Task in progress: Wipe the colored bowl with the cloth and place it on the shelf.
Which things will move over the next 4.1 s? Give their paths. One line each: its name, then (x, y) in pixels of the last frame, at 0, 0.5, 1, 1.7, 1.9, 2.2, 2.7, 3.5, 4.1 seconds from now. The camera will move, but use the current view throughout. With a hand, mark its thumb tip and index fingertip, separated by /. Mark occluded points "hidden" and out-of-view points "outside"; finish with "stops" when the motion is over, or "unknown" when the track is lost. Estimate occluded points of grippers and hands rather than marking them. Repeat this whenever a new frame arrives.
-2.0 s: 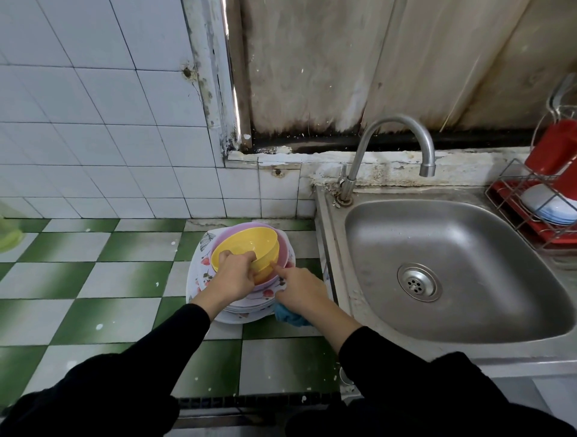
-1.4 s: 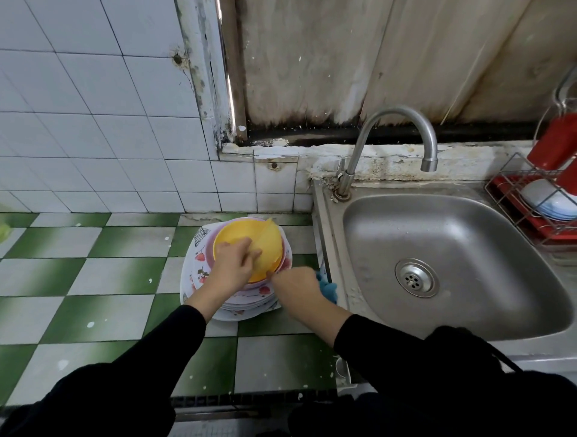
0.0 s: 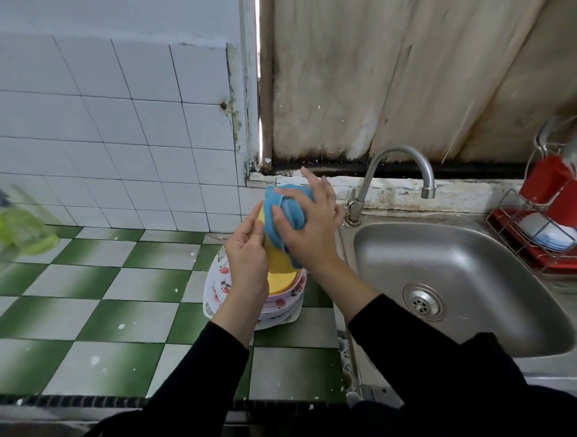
yellow plastic bowl: (278, 245) (299, 228) (326, 210) (359, 205) (369, 225) (367, 251) (371, 220) (380, 187) (353, 245)
blue cloth: (286, 214) (321, 194) (369, 210) (409, 251) (437, 218) (402, 213) (416, 185) (431, 256) (412, 226)
left hand: (259, 224)/(261, 205) (270, 216)/(275, 191) (292, 206)/(295, 179) (307, 214)/(312, 182) (317, 206)/(332, 181) (335, 226)/(341, 196) (333, 199)/(334, 164) (311, 194)/(322, 161) (319, 200)/(358, 189)
right hand: (279, 201)/(280, 193) (317, 172)/(319, 186) (366, 201)/(368, 185) (409, 239)/(424, 218) (444, 187)/(434, 189) (395, 191)/(406, 175) (398, 168)/(405, 154) (432, 243)/(466, 211) (403, 211)/(400, 191)

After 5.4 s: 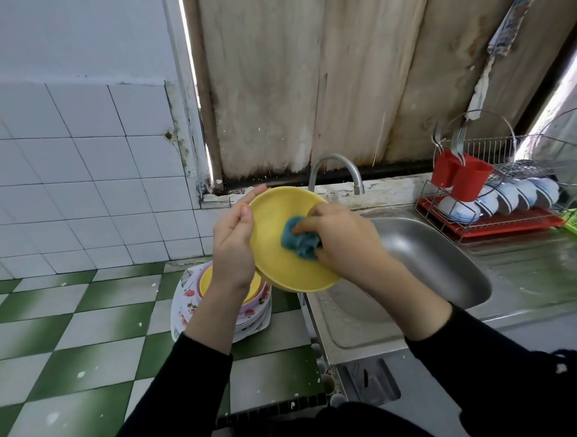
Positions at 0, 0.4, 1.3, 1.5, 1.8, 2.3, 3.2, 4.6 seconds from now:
yellow plastic bowl: (288, 239) (286, 251) (304, 277) (293, 274) (305, 275) (287, 287) (289, 287) (300, 280)
blue cloth: (300, 238) (297, 258) (303, 267) (282, 302) (288, 280) (289, 309) (301, 312) (305, 259)
left hand: (248, 205)/(270, 189) (251, 216)/(272, 203) (268, 240)/(282, 224) (256, 238)/(270, 221) (267, 243)/(279, 225) (242, 251)/(258, 239) (255, 251)/(270, 241) (262, 239)/(280, 232)
right hand: (307, 234)/(289, 212) (300, 249)/(280, 232) (309, 262)/(291, 237) (279, 310)/(259, 286) (288, 291)/(268, 266) (304, 306)/(274, 310) (312, 303)/(289, 305) (308, 262)/(291, 253)

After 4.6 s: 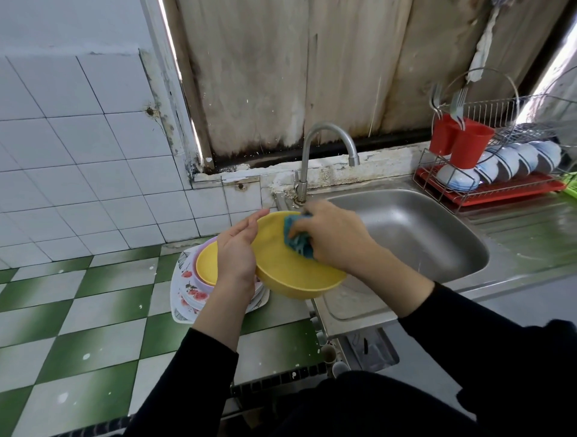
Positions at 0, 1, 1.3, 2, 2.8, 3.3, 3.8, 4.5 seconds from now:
yellow plastic bowl: (294, 255) (292, 243) (323, 254) (376, 223) outside outside outside outside
blue cloth: (298, 234) (313, 270) (311, 229) (447, 211) outside outside outside outside
left hand: (253, 215)/(271, 208) (255, 204)/(272, 193) (283, 208)/(299, 196) (336, 195)/(345, 185) outside/(527, 167) outside outside outside
right hand: (302, 237)/(284, 228) (330, 261)/(302, 275) (319, 226)/(299, 211) (464, 206)/(443, 196) outside outside outside outside

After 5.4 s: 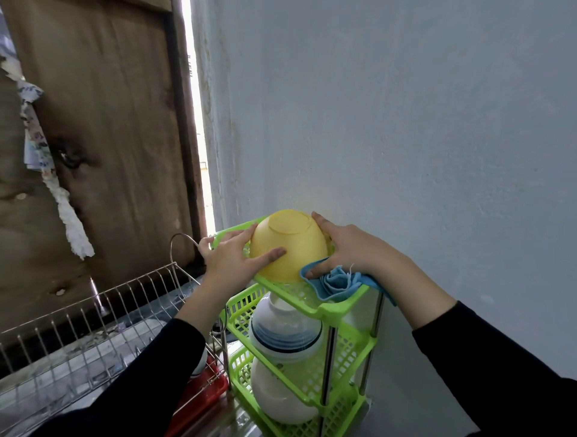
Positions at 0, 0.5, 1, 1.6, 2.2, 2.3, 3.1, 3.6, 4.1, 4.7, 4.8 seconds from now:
yellow plastic bowl: (288, 245) (289, 246) (277, 257) (277, 257) hidden hidden hidden hidden hidden hidden hidden
blue cloth: (337, 281) (343, 279) (323, 286) outside hidden hidden hidden hidden hidden hidden hidden
left hand: (281, 246)/(260, 220) (272, 244)/(251, 224) (178, 303)/(171, 276) unknown
right hand: (305, 275)/(312, 208) (310, 267)/(316, 215) (309, 262)/(311, 253) outside unknown

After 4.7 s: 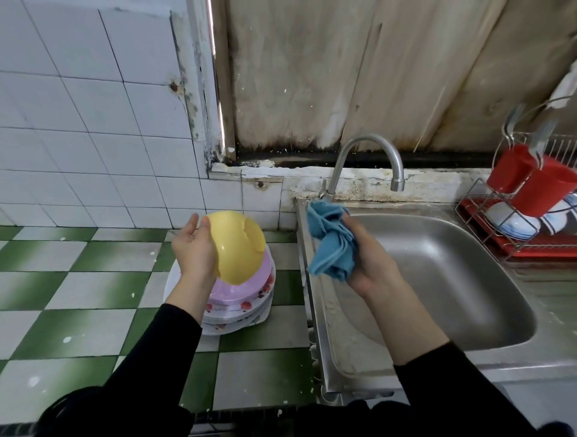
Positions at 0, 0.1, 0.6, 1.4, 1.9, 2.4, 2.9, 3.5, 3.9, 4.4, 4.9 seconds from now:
yellow plastic bowl: (234, 247) (239, 238) (295, 257) (296, 236) (300, 233) (321, 259) (314, 217) (333, 246) (339, 256) (330, 225) (330, 243)
blue cloth: (331, 240) (321, 226) (307, 221) (319, 233) (363, 231) (352, 229) (353, 269) (390, 228) (392, 228) (417, 240) (326, 225)
left hand: (204, 219)/(196, 216) (218, 209)/(211, 204) (287, 207)/(296, 191) (269, 206)/(283, 190) (256, 204)/(269, 186) (292, 228)/(291, 208) (269, 188)/(273, 182) (327, 197)/(337, 180) (356, 222)/(348, 185) (301, 186)/(284, 159) (284, 202)/(303, 176)
right hand: (336, 218)/(326, 222) (323, 208)/(330, 198) (291, 209)/(291, 182) (323, 214)/(323, 203) (381, 191)/(375, 196) (344, 191)/(344, 193) (368, 263)/(368, 245) (380, 199)/(387, 194) (390, 195)/(385, 182) (412, 198)/(408, 207) (323, 221)/(319, 195)

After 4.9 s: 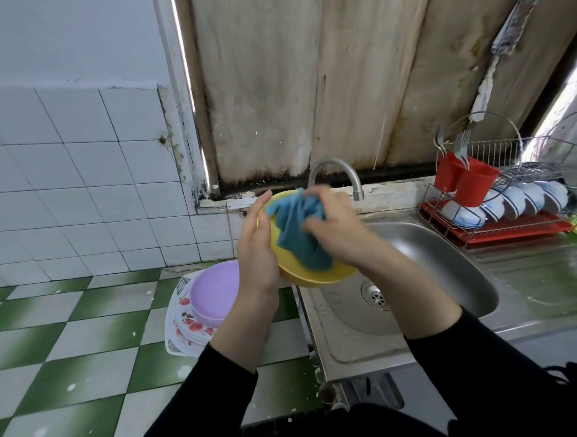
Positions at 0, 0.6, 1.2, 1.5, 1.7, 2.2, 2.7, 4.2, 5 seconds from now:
yellow plastic bowl: (307, 243) (300, 253) (313, 255) (313, 259) (319, 258) (307, 259) (282, 269) (306, 269) (298, 273)
blue cloth: (300, 228) (291, 270) (314, 240) (323, 271) (301, 262) (300, 279) (289, 293) (284, 239) (308, 280)
left hand: (265, 213)/(277, 192) (256, 214)/(277, 198) (275, 220)/(295, 211) (272, 222)/(291, 214) (279, 218)/(297, 210) (268, 227)/(282, 212) (236, 237)/(257, 225) (252, 240)/(261, 223) (248, 241)/(264, 225)
right hand: (297, 225)/(292, 206) (290, 273)/(272, 259) (307, 255)/(290, 238) (324, 278)/(303, 268) (294, 276)/(274, 261) (295, 293)/(278, 274) (295, 304)/(274, 291) (271, 245)/(282, 223) (313, 261)/(299, 271)

